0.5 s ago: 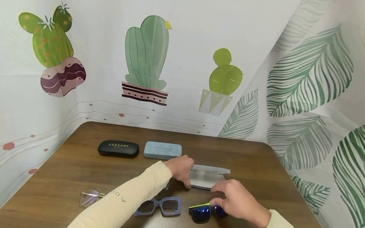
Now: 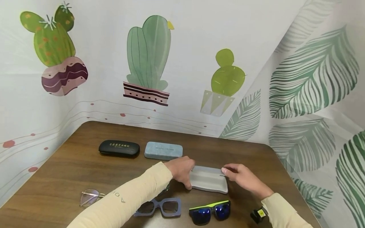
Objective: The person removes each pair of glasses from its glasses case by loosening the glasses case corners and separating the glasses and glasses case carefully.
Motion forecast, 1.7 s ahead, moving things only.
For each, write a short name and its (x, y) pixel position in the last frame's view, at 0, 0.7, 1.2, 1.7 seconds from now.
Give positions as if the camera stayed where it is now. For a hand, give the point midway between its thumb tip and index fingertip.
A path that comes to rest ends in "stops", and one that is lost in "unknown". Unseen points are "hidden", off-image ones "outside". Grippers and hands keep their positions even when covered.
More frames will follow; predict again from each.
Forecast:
right hand: (224, 169) (221, 175) (221, 176) (221, 178)

